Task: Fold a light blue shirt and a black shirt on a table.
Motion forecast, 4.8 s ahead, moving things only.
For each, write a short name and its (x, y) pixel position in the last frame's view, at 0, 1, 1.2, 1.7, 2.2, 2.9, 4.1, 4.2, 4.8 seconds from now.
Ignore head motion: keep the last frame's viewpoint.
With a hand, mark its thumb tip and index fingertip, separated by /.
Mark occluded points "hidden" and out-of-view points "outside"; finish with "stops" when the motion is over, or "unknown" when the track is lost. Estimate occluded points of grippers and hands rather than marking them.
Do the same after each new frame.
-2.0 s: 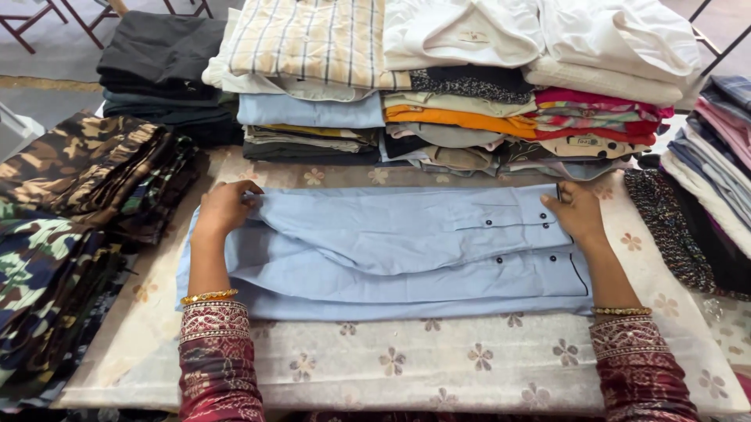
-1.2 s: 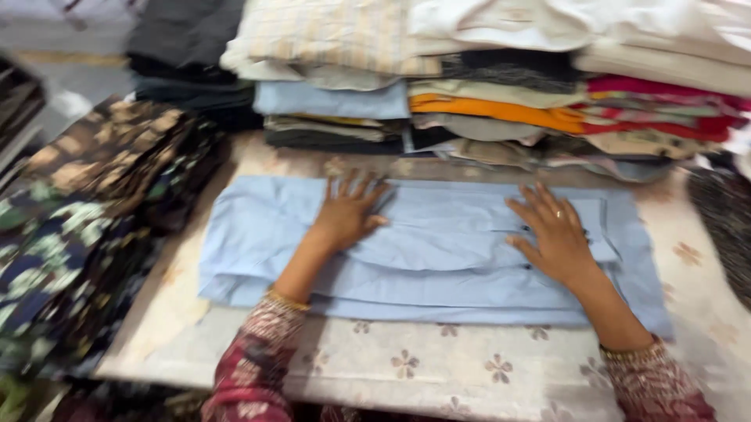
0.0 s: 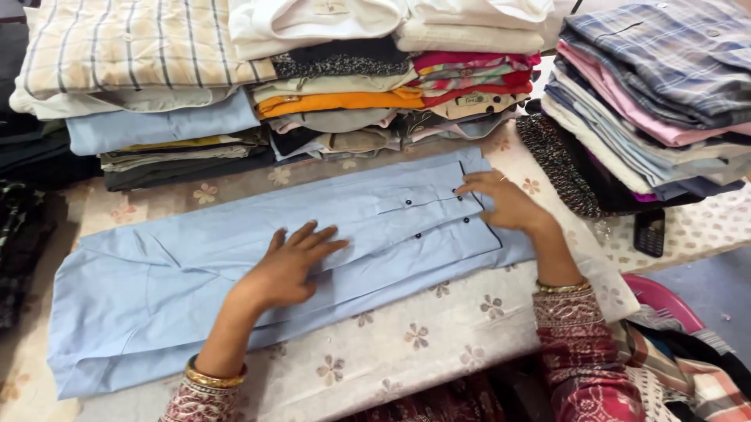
light blue shirt: (293, 264) (308, 266) (302, 267) (303, 261) (308, 263) (279, 280) (274, 269) stops
left hand: (308, 280)/(344, 236) (299, 283)/(320, 225) (295, 262)/(313, 219) (291, 286)/(314, 236) (449, 211)/(451, 192) (349, 225)/(374, 216) (411, 184)/(406, 166) (410, 183)/(407, 169) (392, 234)/(380, 226)
right hand: (480, 216)/(459, 192) (477, 196)/(467, 190) (480, 193)/(469, 188) (495, 220)/(475, 207) (481, 209)/(504, 169) (372, 270)/(342, 220) (444, 303)/(426, 274) (451, 291)/(440, 271) (443, 297)/(434, 284)

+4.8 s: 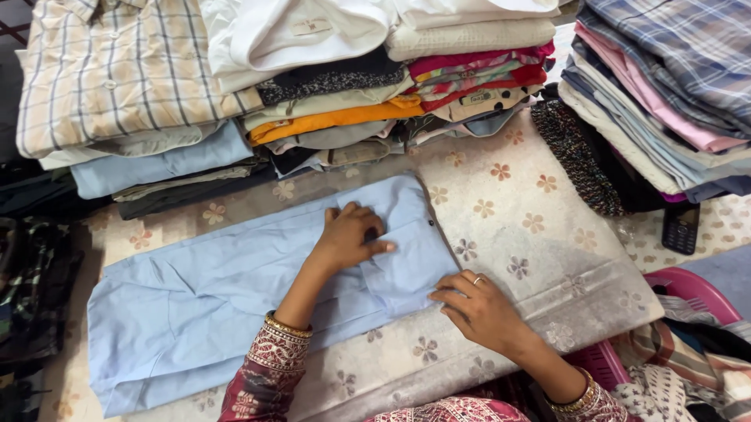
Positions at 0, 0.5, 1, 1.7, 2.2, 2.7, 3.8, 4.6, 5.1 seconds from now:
light blue shirt: (270, 291) (270, 288) (261, 293) (261, 297) (275, 292) (238, 297) (189, 311) (194, 318) (222, 288)
left hand: (391, 244)/(379, 236) (377, 235)/(372, 223) (355, 235)/(336, 199) (407, 218)/(414, 191) (399, 229)/(390, 196) (341, 244)/(341, 216) (107, 359)/(80, 321) (126, 385)/(72, 375) (135, 327)/(89, 280)
right hand: (445, 311)/(435, 298) (442, 304)/(436, 285) (377, 257)/(370, 224) (364, 247)/(361, 219) (408, 238)/(413, 192) (371, 276)/(359, 206) (195, 356)/(152, 324) (127, 291)/(80, 268) (285, 235)/(240, 184)

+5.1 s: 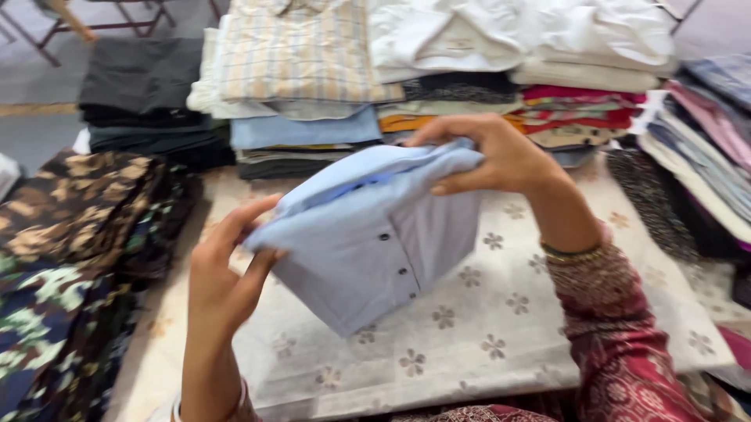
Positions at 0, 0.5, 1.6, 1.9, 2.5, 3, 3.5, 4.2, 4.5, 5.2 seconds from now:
light blue shirt: (370, 229) (586, 194) (542, 253) (546, 255) (547, 247) (545, 257) (538, 260) (544, 257) (544, 257) (521, 261)
left hand: (286, 249)/(271, 199) (467, 233)/(500, 238) (473, 186)/(477, 157) (513, 207)/(521, 178) (488, 288)/(502, 259) (502, 208)/(496, 180) (510, 221)/(502, 185) (481, 346)/(501, 308) (461, 324)/(470, 309) (471, 203)/(456, 169)
right hand: (432, 195)/(408, 145) (634, 259)/(642, 249) (567, 194)/(571, 178) (535, 211)/(536, 182) (573, 279)/(564, 247) (542, 223)/(540, 192) (532, 214)/(534, 185) (591, 337)/(571, 299) (618, 348)/(608, 321) (551, 209)/(564, 200)

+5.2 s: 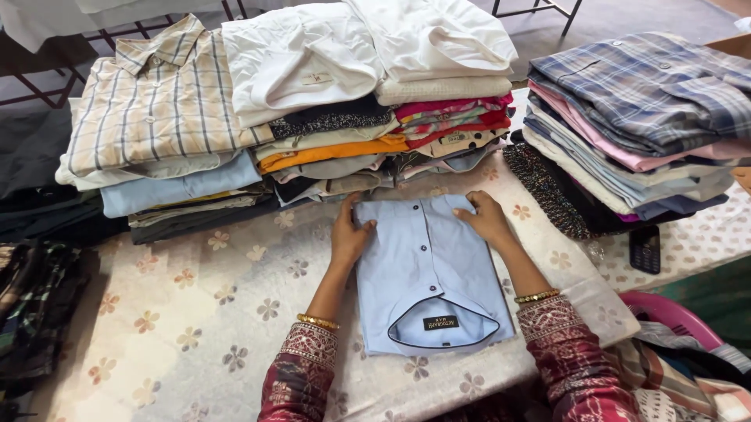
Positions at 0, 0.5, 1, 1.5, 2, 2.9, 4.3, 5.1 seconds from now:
left hand: (376, 224)/(354, 194) (361, 217)/(350, 214) (363, 215)/(362, 224) (363, 223)/(358, 212) (362, 224)/(355, 213) (404, 251)/(407, 222) (377, 241)/(368, 225) (382, 281)/(370, 241)
right hand: (454, 214)/(466, 202) (460, 202)/(472, 185) (455, 203)/(471, 176) (464, 206)/(484, 175) (468, 206)/(489, 173) (441, 237)/(434, 208) (462, 231)/(463, 189) (476, 271)/(471, 250)

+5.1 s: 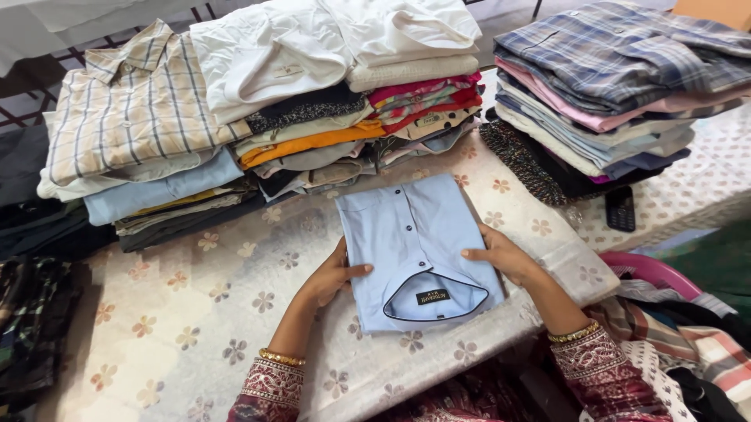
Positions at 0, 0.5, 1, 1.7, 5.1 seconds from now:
light blue shirt: (417, 252) (478, 203) outside (581, 37) (581, 37)
left hand: (372, 269)/(358, 232) (430, 255)/(402, 184) (608, 18)/outside (514, 147)/(501, 111) (359, 328)/(365, 286)
right hand: (462, 252)/(458, 233) (550, 216)/(551, 175) outside (727, 35)/outside unknown

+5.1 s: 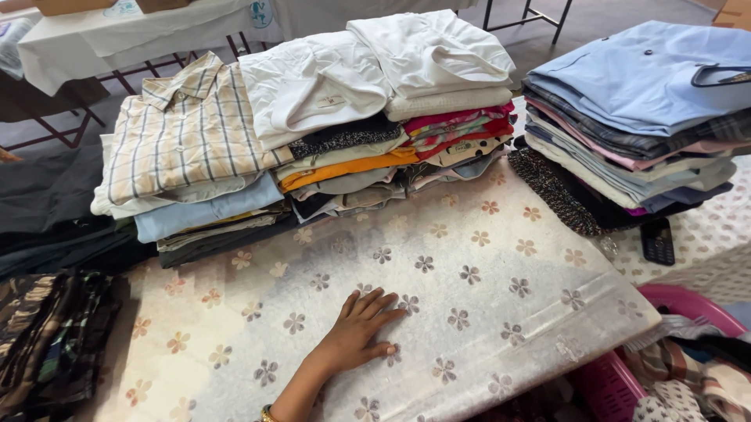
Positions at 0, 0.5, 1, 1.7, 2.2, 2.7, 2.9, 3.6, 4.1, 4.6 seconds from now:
black shirt: hidden hidden hidden (448, 296) (417, 315) (442, 294) (432, 288) (395, 294) (405, 285) (399, 247)
left hand: (397, 353)/(402, 311) (398, 352)/(404, 312) (395, 342)/(397, 296) (232, 279)/(242, 265) (216, 299)/(168, 276) (364, 367)/(379, 327) (345, 334)/(342, 322) (275, 309)/(268, 261) (308, 306)/(284, 248) (350, 299)/(334, 237)

